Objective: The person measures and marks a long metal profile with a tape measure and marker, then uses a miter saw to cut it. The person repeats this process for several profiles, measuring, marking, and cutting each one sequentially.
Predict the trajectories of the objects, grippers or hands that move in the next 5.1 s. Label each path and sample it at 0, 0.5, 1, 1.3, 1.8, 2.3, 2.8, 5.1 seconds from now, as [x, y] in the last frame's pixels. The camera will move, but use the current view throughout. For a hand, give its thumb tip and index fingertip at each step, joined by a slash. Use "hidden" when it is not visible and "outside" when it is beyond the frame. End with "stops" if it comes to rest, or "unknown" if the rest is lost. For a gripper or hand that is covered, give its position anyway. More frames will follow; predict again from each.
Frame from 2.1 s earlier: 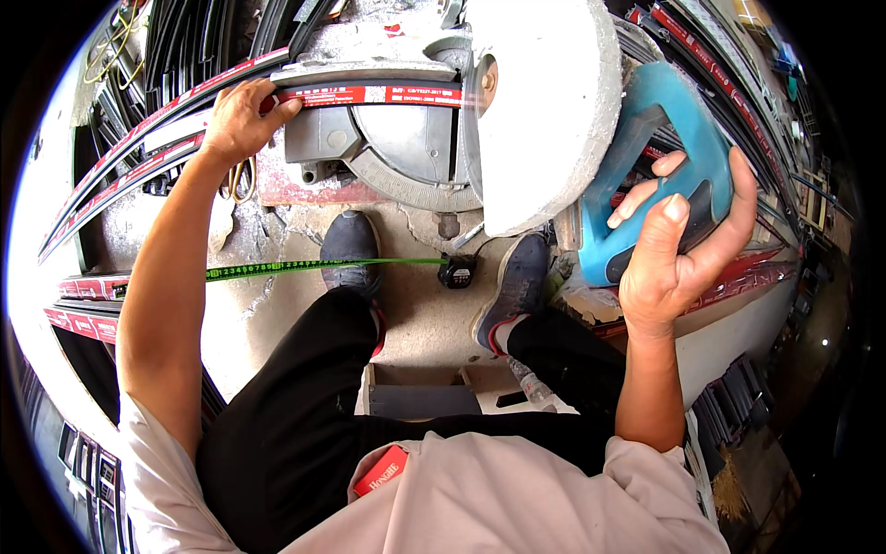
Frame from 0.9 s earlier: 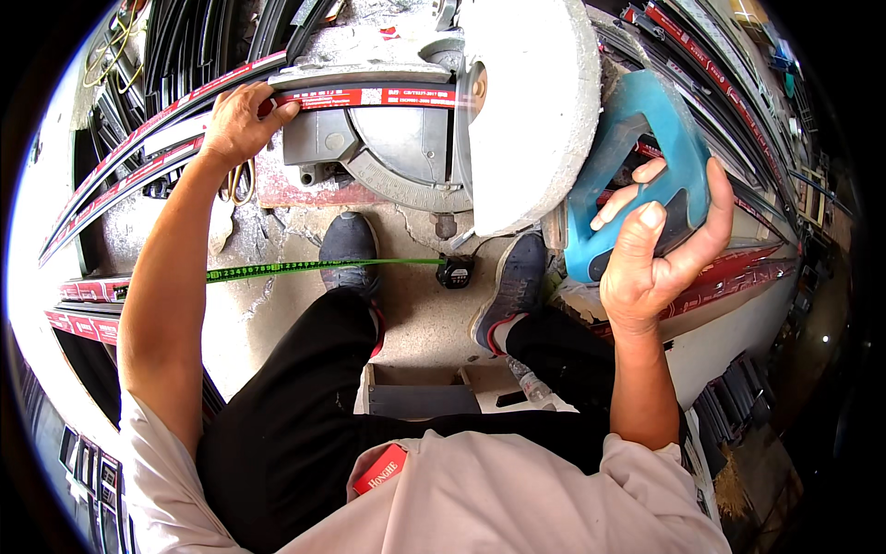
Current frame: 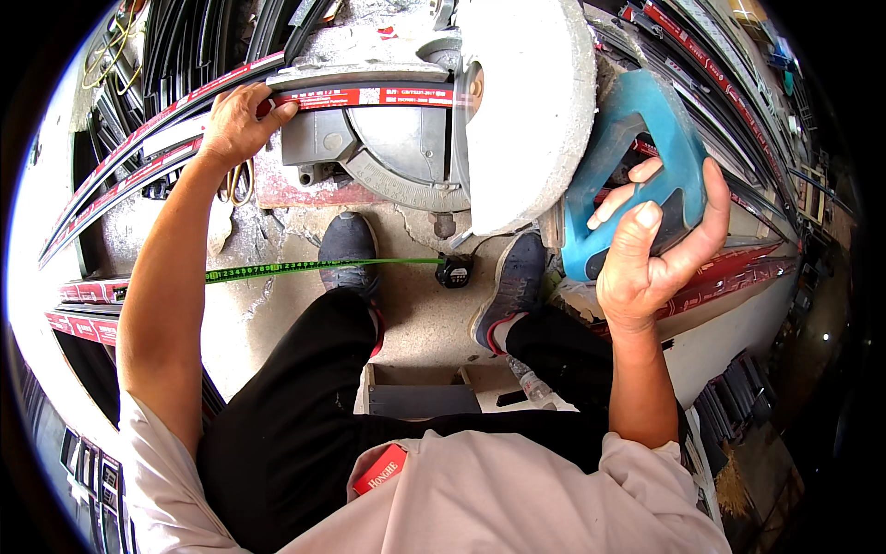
miter saw head with teal handle: [563, 127] [563, 126] [561, 129] [560, 130] [558, 135] [551, 138] [547, 142] hidden
short black profile with red film: [350, 96] [351, 96] [351, 96] [352, 96] [352, 95] [351, 96] [353, 95] [231, 196]
left hand: [295, 105]/[262, 113] [293, 105]/[262, 112] [294, 104]/[262, 113] [293, 104]/[260, 112] [295, 104]/[262, 112] [295, 105]/[262, 112] [295, 104]/[261, 112] [209, 214]/[206, 191]
right hand: [644, 202]/[707, 156] [640, 201]/[705, 157] [637, 202]/[704, 159] [633, 204]/[702, 164] [621, 210]/[691, 174] [608, 217]/[680, 186] [599, 221]/[669, 196] unknown

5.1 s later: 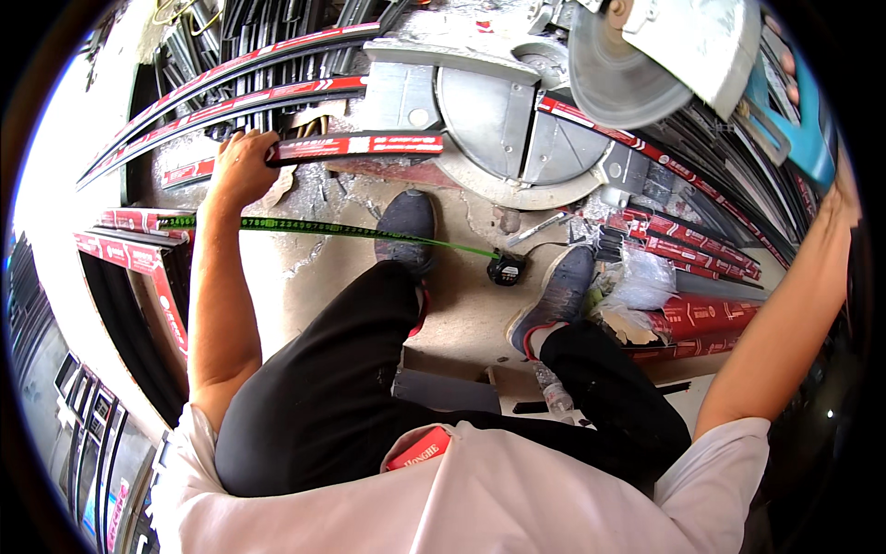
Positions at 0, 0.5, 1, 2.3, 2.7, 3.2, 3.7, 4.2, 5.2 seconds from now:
short black profile with red film: [302, 150] [305, 173] stops
long black profile with red film: [662, 158] [662, 158] [662, 158] [667, 172] [668, 173] [626, 181] [628, 187] [626, 189] [561, 141]
left hand: [272, 164]/[273, 141] [263, 184]/[276, 161] [318, 147]/[310, 151] [395, 140]/[387, 147] [425, 143]/[413, 153] [455, 129]/[470, 153] [463, 138]/[478, 156] [477, 154]/[480, 166] [281, 104]/[293, 110]

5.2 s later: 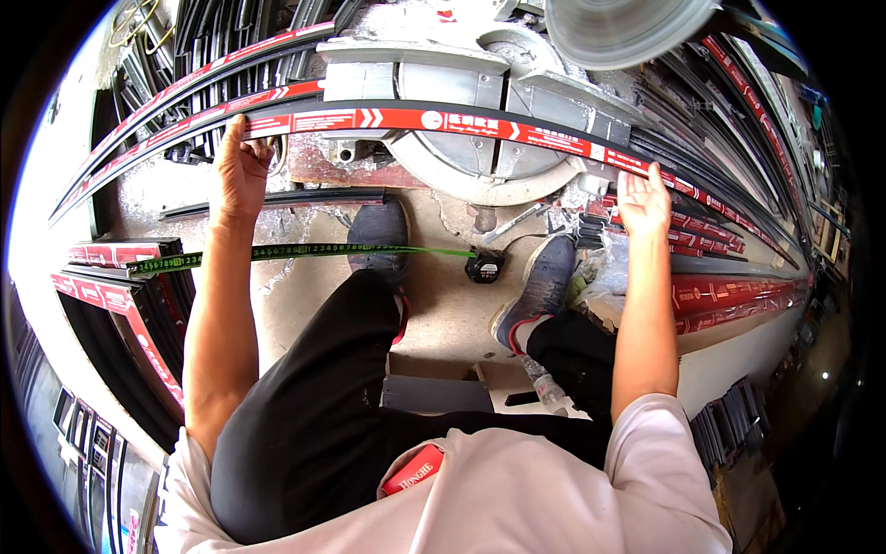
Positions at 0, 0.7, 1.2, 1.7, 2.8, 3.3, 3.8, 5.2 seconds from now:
long black profile with red film: [533, 133] [492, 126] [509, 130] [507, 129] [452, 122] [451, 122] [449, 115] [476, 115]
black tape measure with green blade: [483, 266] [483, 266] [483, 266] [479, 268] [536, 257] [588, 183] [572, 147] [561, 142]
left hand: [237, 120]/[249, 124] [261, 110]/[268, 121] [245, 115]/[252, 119] [243, 114]/[251, 124] [324, 92]/[333, 139] [379, 150]/[351, 106] [340, 136]/[332, 97] [320, 132]/[315, 96]
right hand: [654, 161]/[642, 159] [604, 139]/[588, 137] [551, 199]/[549, 200] [473, 283]/[479, 245] [529, 254]/[525, 238] [578, 179]/[576, 169] [561, 145]/[565, 143] [550, 146]/[552, 143]

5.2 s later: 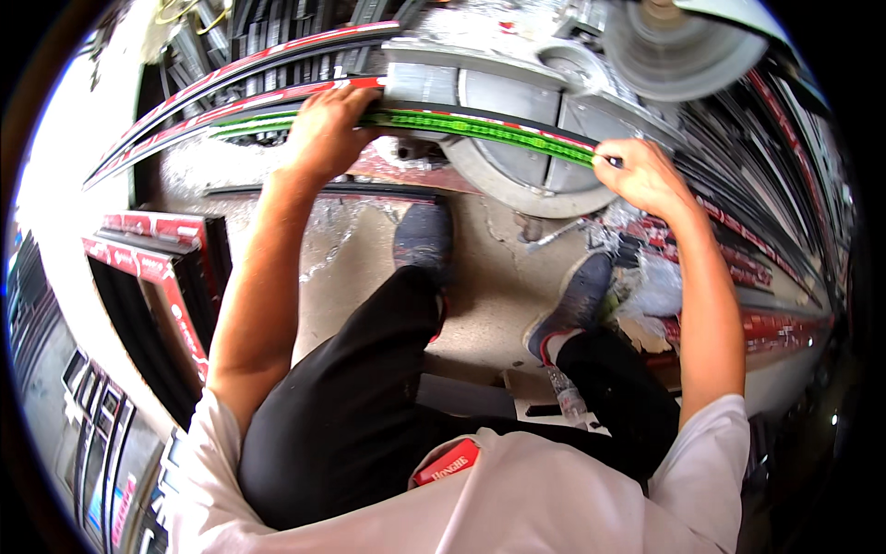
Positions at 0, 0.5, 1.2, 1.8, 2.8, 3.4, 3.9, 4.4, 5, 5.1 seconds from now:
long black profile with red film: [533, 127] [548, 133] [549, 135] [548, 134] [554, 132] stops
black tape measure with green blade: [612, 162] [605, 158] [595, 159] [595, 159] [590, 156] [588, 156] [594, 156] [615, 182] stops
white marker with blue end: [556, 233] [556, 233] [556, 233] [556, 233] [556, 233] [556, 233] [556, 233] [556, 233] [580, 239] [585, 242]
left hand: [379, 126]/[376, 91] [363, 127]/[365, 94] [363, 126]/[367, 96] [360, 126]/[365, 96] [461, 178]/[489, 131] [526, 193]/[541, 131] unknown
right hand: [600, 164]/[602, 162] [590, 157]/[601, 154] [584, 157]/[598, 146] [581, 153]/[598, 149] [583, 151]/[591, 139] [578, 148]/[591, 135] [579, 152]/[592, 143] [643, 184]/[641, 190] [562, 232]/[563, 242] [568, 233]/[569, 243]

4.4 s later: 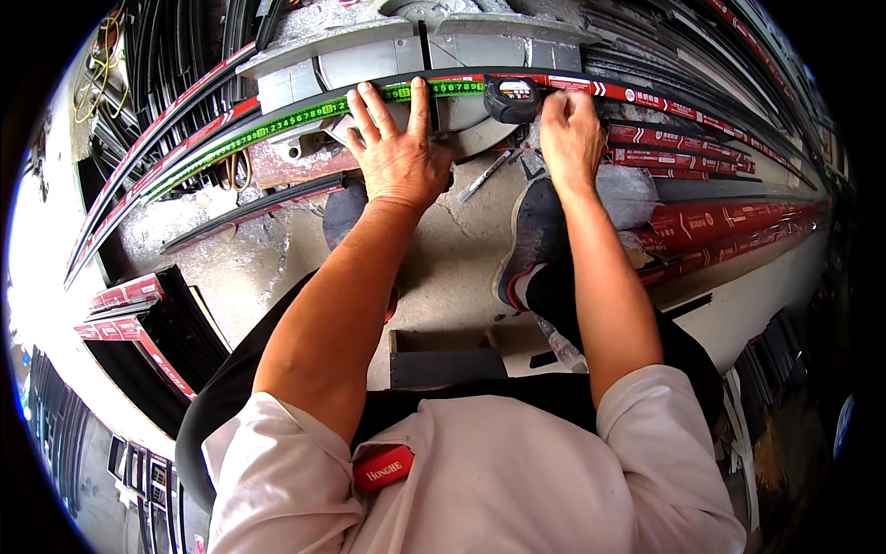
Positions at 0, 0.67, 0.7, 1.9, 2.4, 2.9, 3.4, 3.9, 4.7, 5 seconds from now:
long black profile with red film: [443, 76] [439, 75] [439, 75] [436, 77] [409, 79] [406, 79] [404, 79] hidden hidden [400, 80]
black tape measure with green blade: [512, 98] [506, 97] [507, 96] [510, 87] [385, 96] [389, 95] [394, 95] hidden hidden [396, 95]
white marker with blue end: [486, 175] [509, 171] [512, 172] [514, 98] [457, 41] [447, 51] stops
right hand: [553, 91]/[558, 100] [495, 172]/[501, 181] [499, 170]/[505, 180] [489, 94]/[495, 93] [431, 55]/[434, 60] [430, 69]/[432, 64] stops

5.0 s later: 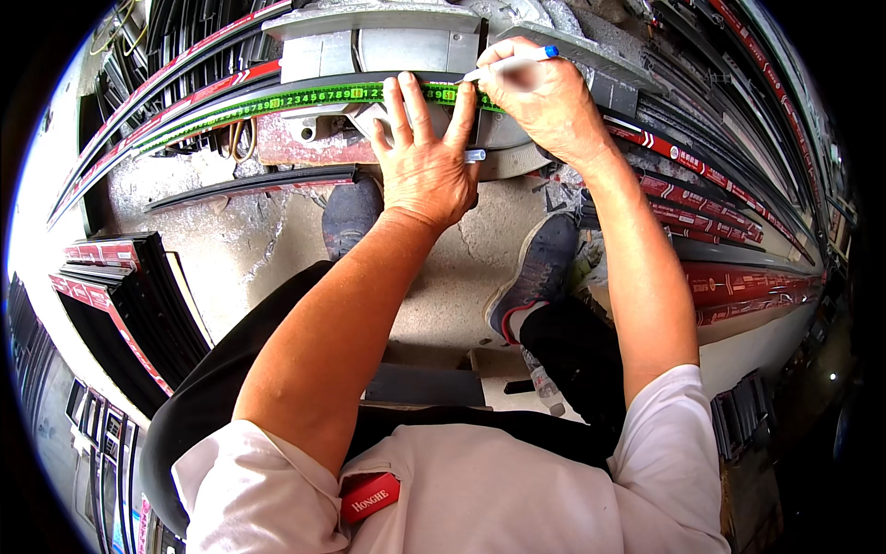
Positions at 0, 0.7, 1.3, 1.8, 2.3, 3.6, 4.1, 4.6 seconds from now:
long black profile with red film: [443, 78] [444, 77] [445, 77] [483, 83] [486, 84] [487, 84] [492, 84] [497, 84]
black tape measure with green blade: [435, 93] [436, 93] [437, 94] [555, 118] [562, 131] stops
white marker with blue end: [512, 62] [512, 62] [520, 61] [564, 150] [518, 152] [528, 144] [505, 200] hidden
right hand: [482, 74]/[484, 70] [482, 73]/[483, 70] [487, 71]/[488, 65] [527, 146]/[535, 145] [486, 152]/[486, 153] [500, 138]/[504, 135] [514, 195]/[506, 201] [534, 134]/[579, 109]

